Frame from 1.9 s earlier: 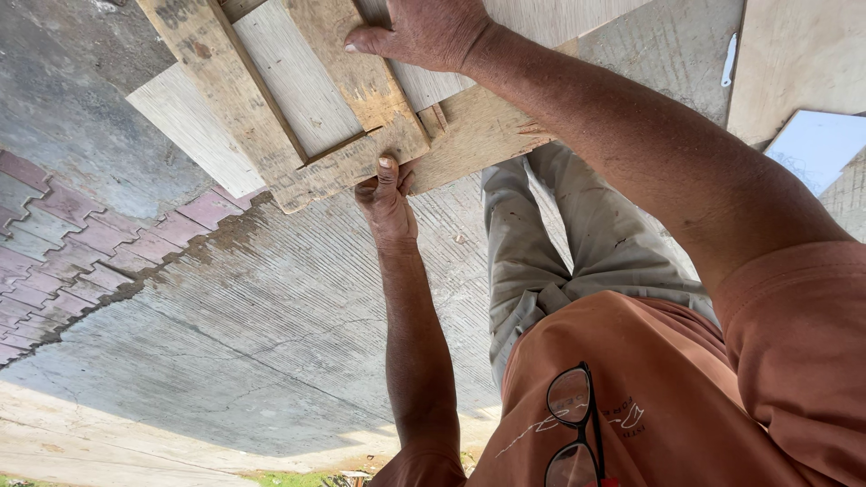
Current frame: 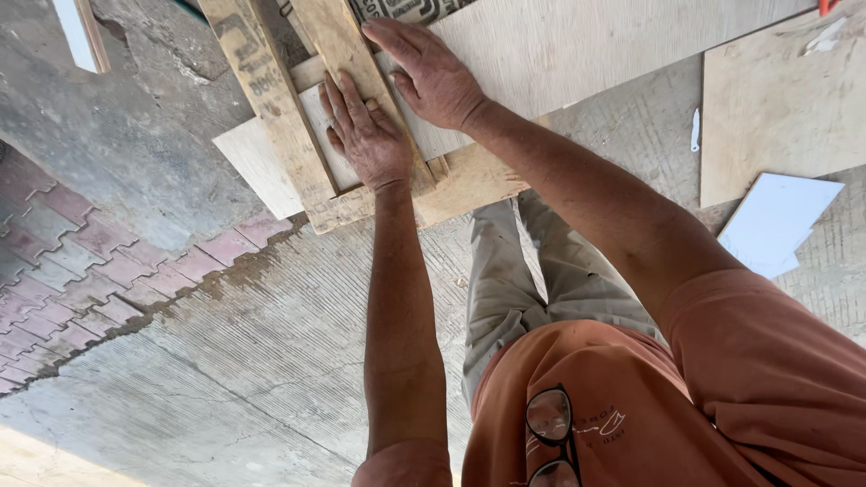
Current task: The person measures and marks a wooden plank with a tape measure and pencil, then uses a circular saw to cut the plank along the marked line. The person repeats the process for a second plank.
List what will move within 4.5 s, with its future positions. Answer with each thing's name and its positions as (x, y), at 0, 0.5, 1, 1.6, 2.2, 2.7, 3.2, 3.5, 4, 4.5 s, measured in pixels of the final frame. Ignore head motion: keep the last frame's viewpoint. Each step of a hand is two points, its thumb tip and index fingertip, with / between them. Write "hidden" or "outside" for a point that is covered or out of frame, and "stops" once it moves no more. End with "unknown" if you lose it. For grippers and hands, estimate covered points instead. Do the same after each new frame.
wooden cutting guide frame: (304, 74) (308, 65) (284, 37) (274, 50) (270, 51) (282, 47) (309, 54) (330, 71) (336, 80) (332, 82)
blue circular saw with wooden base: hidden hidden hidden outside outside outside outside (652, 181) (535, 181) (534, 180)
left hand: (372, 98)/(343, 70) (381, 99)/(352, 71) (369, 101)/(338, 76) (343, 116)/(305, 93) (339, 114)/(306, 93) (350, 99)/(319, 73) (372, 78)/(335, 44) (381, 71)/(343, 35) (387, 69)/(350, 35) (386, 73)/(352, 40)

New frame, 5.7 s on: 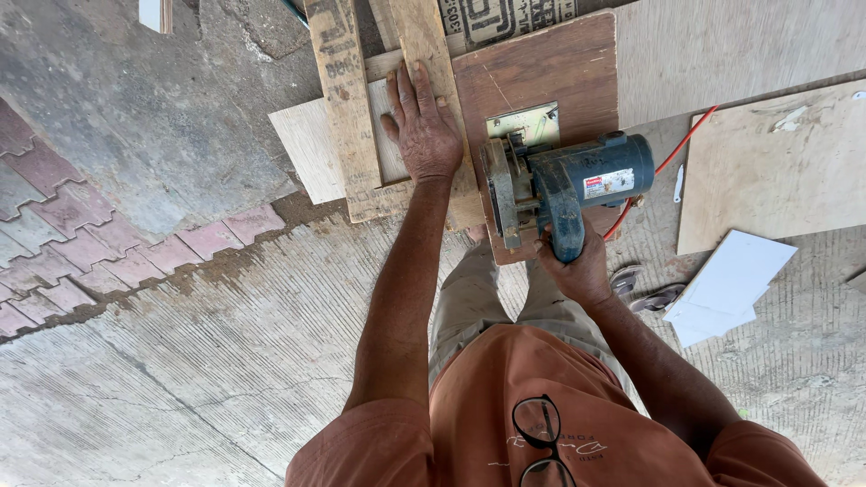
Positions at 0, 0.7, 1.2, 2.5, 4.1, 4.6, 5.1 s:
wooden cutting guide frame: (386, 74) (385, 77) (389, 80) (390, 82) (387, 67) (375, 56) (351, 40)
blue circular saw with wooden base: (558, 165) (557, 149) (558, 137) (557, 99) (556, 20) outside outside
left hand: (440, 99)/(417, 63) (439, 107)/(418, 66) (443, 109)/(420, 69) (446, 104)/(425, 70) (444, 100)/(423, 61) (432, 104)/(410, 65) (415, 108)/(386, 79)
right hand: (540, 245)/(553, 226) (537, 222)/(551, 203) (539, 211)/(553, 191) (536, 170)/(551, 149) (538, 77)/(552, 40) unknown

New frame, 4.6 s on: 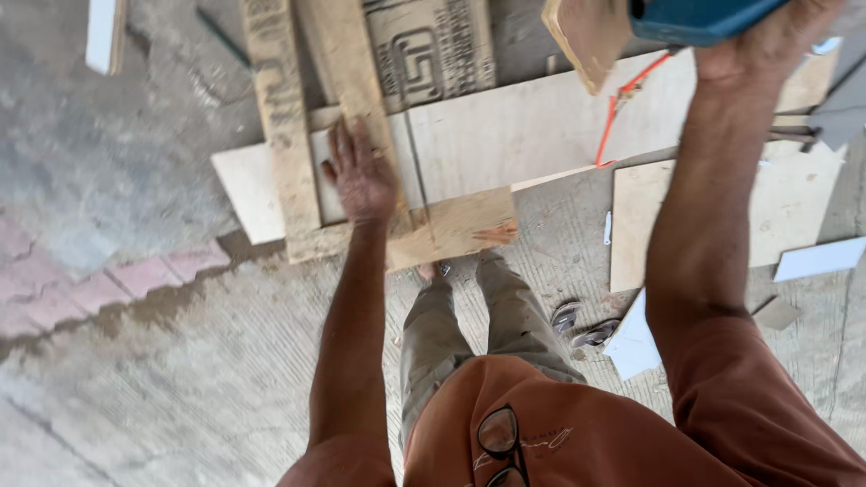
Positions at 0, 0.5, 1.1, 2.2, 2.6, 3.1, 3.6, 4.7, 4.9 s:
wooden cutting guide frame: (322, 108) (302, 92) (304, 95) (318, 102) (311, 87) (299, 60) hidden hidden hidden
blue circular saw with wooden base: (607, 42) outside outside outside outside hidden hidden hidden hidden
blue tape measure: hidden hidden outside (519, 27) (502, 242) (570, 318) (525, 330) (473, 284) (463, 292)
left hand: (377, 153)/(356, 118) (359, 157)/(333, 129) (359, 155)/(331, 128) (383, 145)/(350, 114) (393, 134)/(339, 97) (343, 110)/(311, 65) unknown

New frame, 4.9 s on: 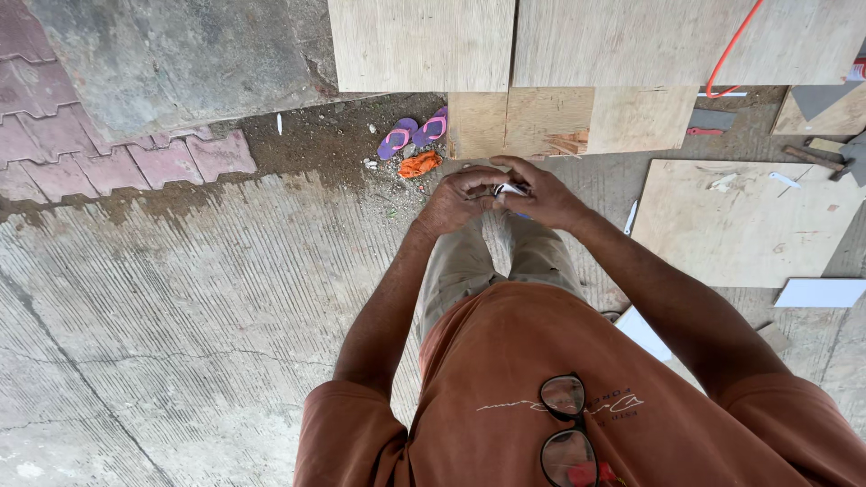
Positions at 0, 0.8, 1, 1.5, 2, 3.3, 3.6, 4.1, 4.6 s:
blue tape measure: (514, 195) (560, 81) (565, 94) (566, 99) (572, 102) (573, 272) (581, 330) (566, 398) (604, 340)
rectangular plywood piece: (422, 34) (422, 34) (422, 34) (422, 34) (422, 34) (391, 42) (506, 153) (659, 242) (715, 250)
left hand: (497, 200)/(501, 176) (334, 82)/(331, 76) (342, 83)/(332, 79) (346, 85)/(341, 85) (345, 86)/(339, 84) (350, 129)/(342, 112) (498, 194)/(499, 180) (705, 310)/(685, 301) (577, 261)/(567, 246)
right hand: (502, 198)/(496, 158) (548, 81)/(551, 79) (555, 94)/(555, 92) (553, 99)/(562, 96) (547, 104)/(569, 96) (569, 268)/(569, 274) (575, 322)/(572, 324) (562, 387)/(554, 385) (607, 334)/(599, 332)

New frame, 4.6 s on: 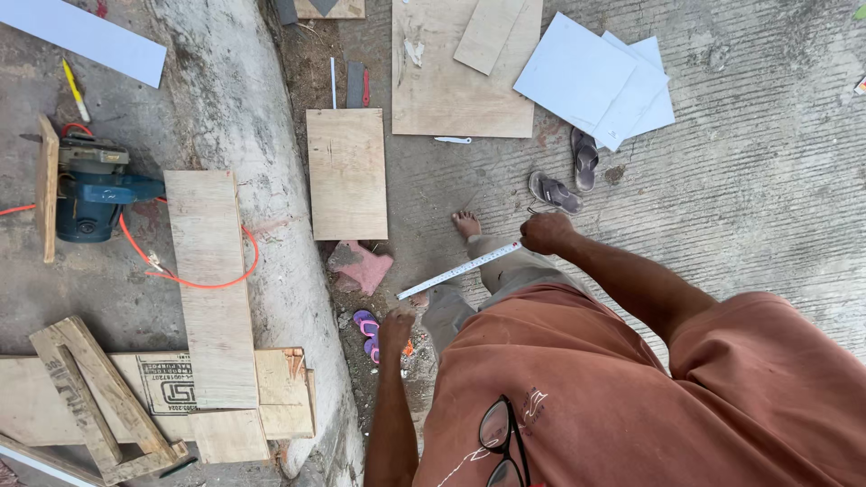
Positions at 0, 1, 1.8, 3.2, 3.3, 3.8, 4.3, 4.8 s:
long plywood plank: (212, 287) (212, 287) (212, 287) (212, 287) (212, 287) (201, 298) (183, 354) (184, 368)
blue tape measure: (534, 238) (333, 291) (289, 246) (291, 238) (292, 240) (275, 247) (269, 290) (272, 293)
small square plywood piece: (230, 436) (230, 436) (230, 436) (225, 471) stops
left hand: (420, 304)/(414, 301) (304, 420)/(299, 417) (278, 389)/(274, 400) (275, 458)/(274, 451) (275, 414)/(275, 409) (255, 305)/(257, 301) (254, 344)/(258, 341) (261, 356)/(273, 344)
right hand: (525, 239)/(529, 239) (343, 283)/(347, 272) (286, 255)/(288, 248) (287, 246)/(290, 237) (289, 247)/(290, 238) (288, 243)/(289, 236) (275, 292)/(277, 282) (278, 294)/(280, 281)

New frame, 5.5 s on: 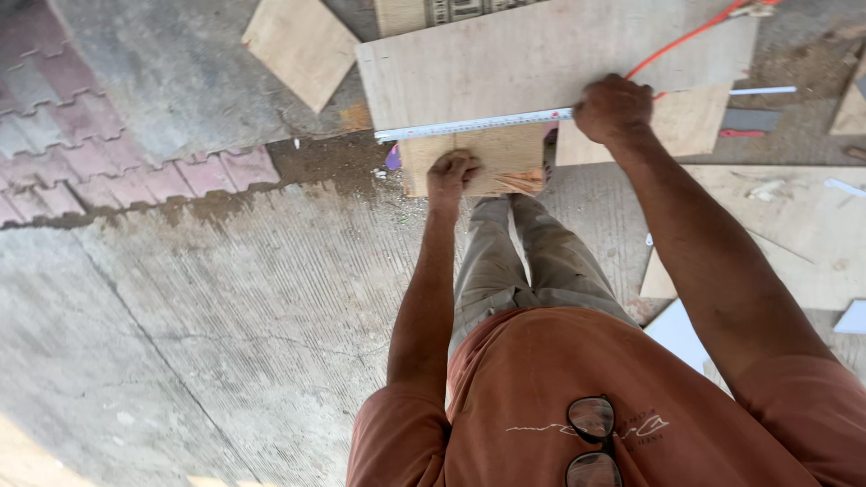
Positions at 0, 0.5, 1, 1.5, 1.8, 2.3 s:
long plywood plank: (555, 57) (529, 59) stops
blue tape measure: (591, 111) (613, 121) (603, 134) (586, 134) (579, 129) (575, 129)
dark green pencil: hidden hidden hidden (302, 41) (380, 93) (490, 113)
left hand: (468, 151)/(469, 150) outside unknown
right hand: (580, 109)/(594, 108) (595, 118)/(606, 115) (592, 131)/(601, 129) (574, 131)/(598, 128) (561, 130)/(598, 127) (559, 129)/(592, 116)

